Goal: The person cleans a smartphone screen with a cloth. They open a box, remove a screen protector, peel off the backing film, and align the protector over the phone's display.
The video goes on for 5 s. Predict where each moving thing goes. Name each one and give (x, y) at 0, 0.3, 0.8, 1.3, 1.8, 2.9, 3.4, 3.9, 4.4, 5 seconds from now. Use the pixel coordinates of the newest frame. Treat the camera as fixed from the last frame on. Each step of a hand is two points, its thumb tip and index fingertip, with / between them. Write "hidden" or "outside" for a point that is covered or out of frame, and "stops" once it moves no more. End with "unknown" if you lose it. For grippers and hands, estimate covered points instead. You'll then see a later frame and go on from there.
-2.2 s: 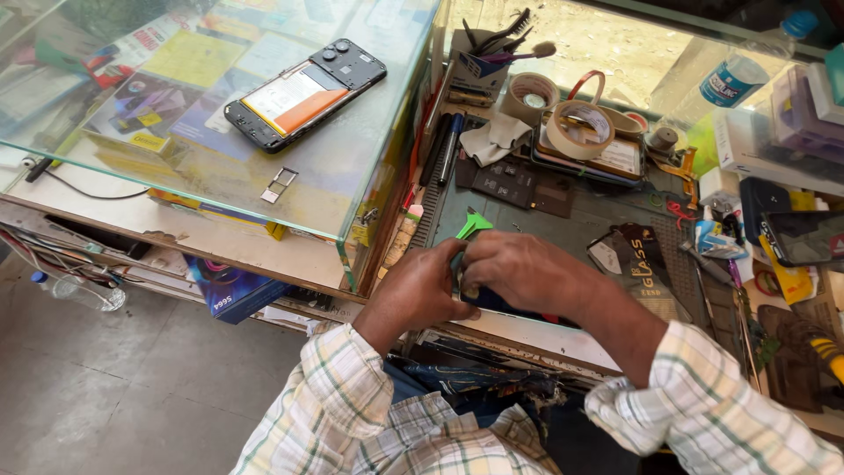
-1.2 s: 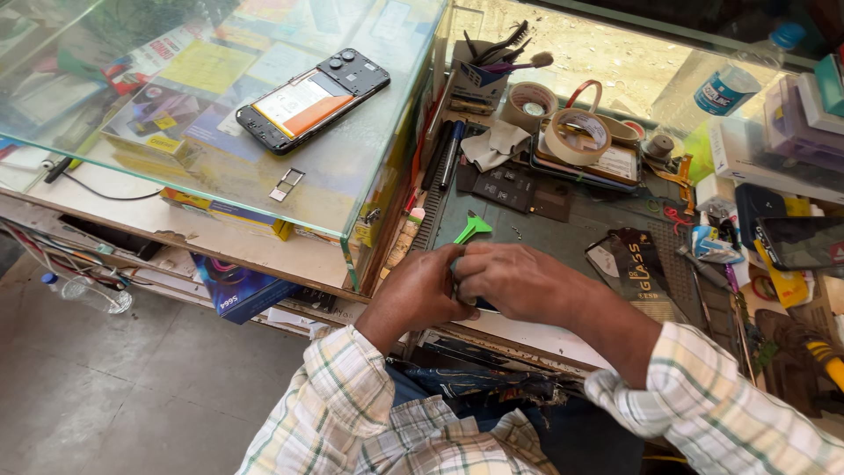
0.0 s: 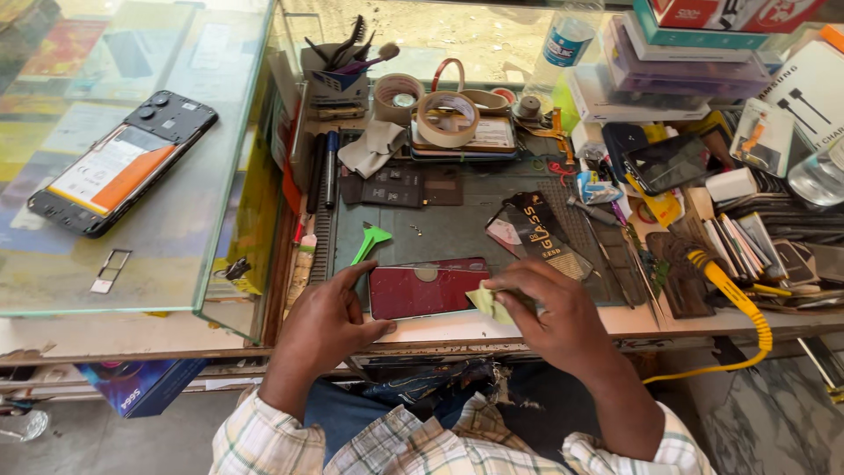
light green cleaning cloth: (491, 302) (586, 331) (538, 302) (492, 289) (492, 302) (488, 283) (493, 298) (449, 308) (462, 307) (515, 270)
right hand: (500, 299)/(490, 282) (609, 323)/(595, 309) (543, 312)/(549, 293) (488, 294)/(496, 283) (490, 302)/(501, 301) (483, 284)/(502, 285) (492, 300)/(506, 293) (455, 309)/(467, 305) (466, 309)/(479, 303) (512, 263)/(511, 256)

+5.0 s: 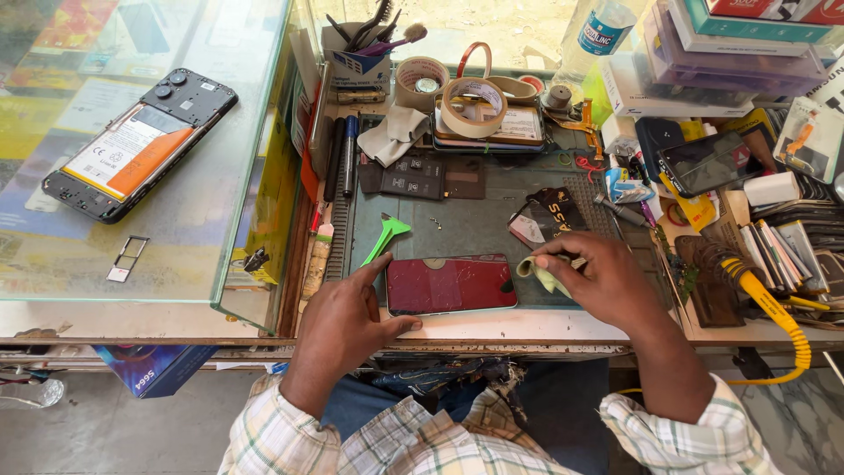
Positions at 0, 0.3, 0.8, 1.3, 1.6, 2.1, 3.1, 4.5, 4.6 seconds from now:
light green cleaning cloth: (542, 272) (509, 263) (484, 241) (475, 244) (450, 245) (397, 266) (401, 261) (396, 319) (391, 321)
left hand: (414, 329)/(383, 253) (413, 328)/(383, 252) (411, 326)/(382, 256) (409, 325)/(382, 255) (409, 327)/(376, 258) (406, 330)/(366, 264) (401, 328)/(364, 253) (392, 346)/(372, 258) (392, 345)/(374, 257)
right hand: (540, 265)/(538, 256) (498, 255)/(505, 249) (476, 240)/(482, 235) (471, 240)/(473, 232) (450, 243)/(438, 228) (392, 258)/(390, 249) (392, 255)/(386, 243) (423, 332)/(407, 325) (421, 333)/(406, 326)

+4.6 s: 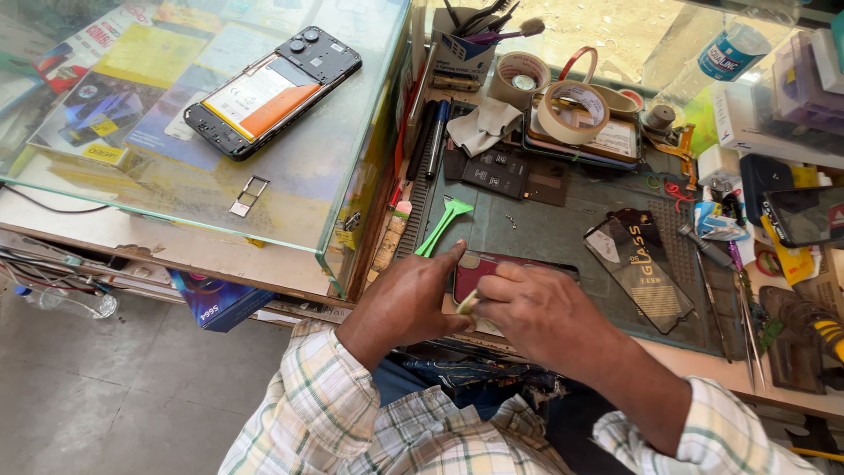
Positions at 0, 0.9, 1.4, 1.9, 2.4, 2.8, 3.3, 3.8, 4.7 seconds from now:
light green cleaning cloth: (470, 302) (489, 305) (471, 298) (648, 366) (736, 271) (773, 271) (773, 271) hidden hidden
clear black-edged screen protector: (638, 274) (638, 274) (638, 274) (638, 274) (638, 274) (642, 255) (632, 259) (633, 253) outside
left hand: (463, 326)/(459, 236) (466, 327)/(458, 237) (471, 321)/(464, 235) (477, 313)/(472, 236) (483, 310)/(473, 222) (485, 316)/(470, 224) (482, 328)/(466, 231) (481, 329)/(461, 227) outside
right hand: (497, 321)/(482, 310) (512, 321)/(494, 306) (497, 324)/(483, 306) (654, 364)/(650, 347) (715, 279)/(728, 249) (636, 300)/(678, 243) (632, 299)/(663, 252) (662, 262)/(662, 231) (436, 334)/(425, 274)

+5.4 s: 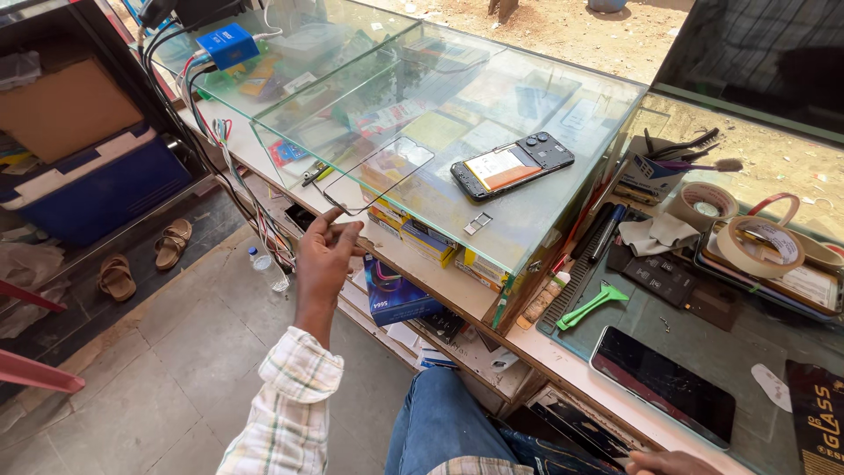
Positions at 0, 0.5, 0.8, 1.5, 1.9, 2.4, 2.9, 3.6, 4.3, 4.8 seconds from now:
yellow screen protector box: (393, 185) (393, 185) (388, 194) (386, 194) (331, 205) (332, 465) (472, 457) (473, 449) (464, 457) (458, 456)
left hand: (354, 222)/(348, 208) (397, 218)/(368, 196) (407, 205)/(363, 178) (409, 207)/(352, 174) (361, 222)/(303, 190) outside/(353, 394) outside/(467, 400) outside/(473, 405) outside/(480, 408) outside/(479, 409)
right hand: (634, 467)/(625, 447) (619, 467)/(619, 457) outside outside outside outside/(462, 464) (482, 464)/(498, 435) (511, 447)/(507, 434) (496, 474)/(500, 461) outside/(496, 470)

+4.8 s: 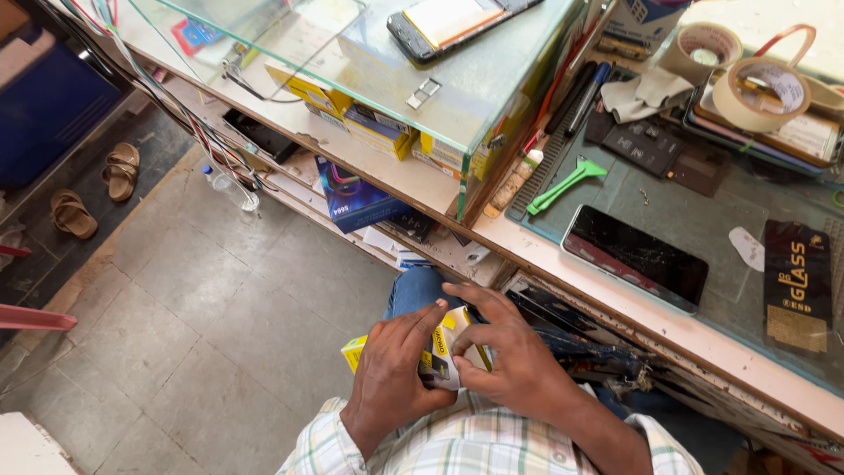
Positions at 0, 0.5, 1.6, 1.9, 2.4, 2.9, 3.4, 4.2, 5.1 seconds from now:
clear black-edged screen protector: (301, 44) (301, 44) (301, 44) (301, 44) (301, 44) (301, 44) (281, 27) (344, 293) (336, 304)
yellow screen protector box: (425, 350) (244, 273) outside outside outside outside outside outside hidden
white protective sleeve: hidden (565, 345) (492, 322) (459, 331) (303, 353) (288, 387) (294, 397) (332, 371) (347, 381)
black 6D screen protector: hidden hidden hidden (537, 313) (410, 324) (298, 347) (307, 340) (325, 300) (325, 303)
left hand: (447, 394)/(440, 304) (230, 239)/(160, 194) (402, 326)/(423, 288) (394, 332)/(390, 328) (312, 304)/(360, 315) (302, 359)/(326, 341) (258, 328)/(320, 300) (276, 336)/(306, 257) (257, 324)/(320, 261)
right hand: (461, 364)/(462, 359) (655, 304)/(648, 297) (564, 325)/(562, 301) (529, 321)/(513, 307) (475, 300)/(471, 288) (290, 167)/(281, 142) (245, 88)/(231, 62) (395, 305)/(404, 248) (397, 351)/(384, 297)

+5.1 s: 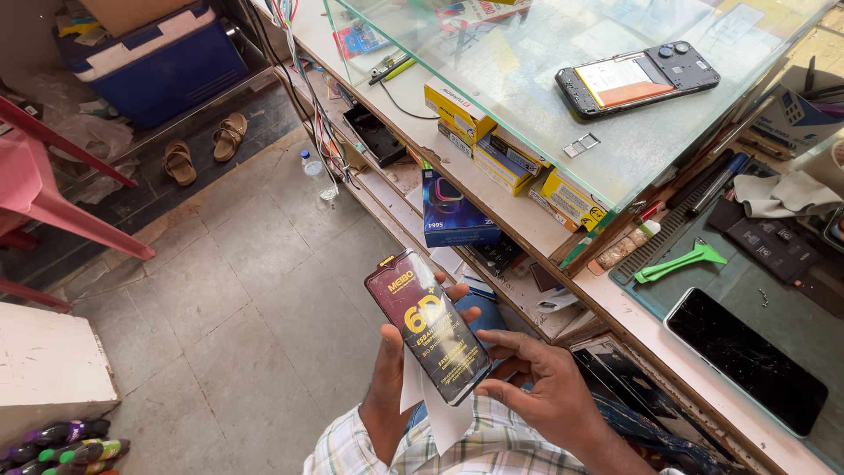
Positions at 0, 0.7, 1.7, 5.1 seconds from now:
clear black-edged screen protector: (429, 326) (427, 334) (431, 322) outside
white protective sleeve: (439, 409) (431, 416) (427, 397) hidden
left hand: (379, 329)/(432, 282) (384, 346)/(439, 290) (420, 341)/(437, 280) unknown
right hand: (479, 392)/(476, 333) (479, 397)/(481, 345) (462, 412)/(468, 329) outside

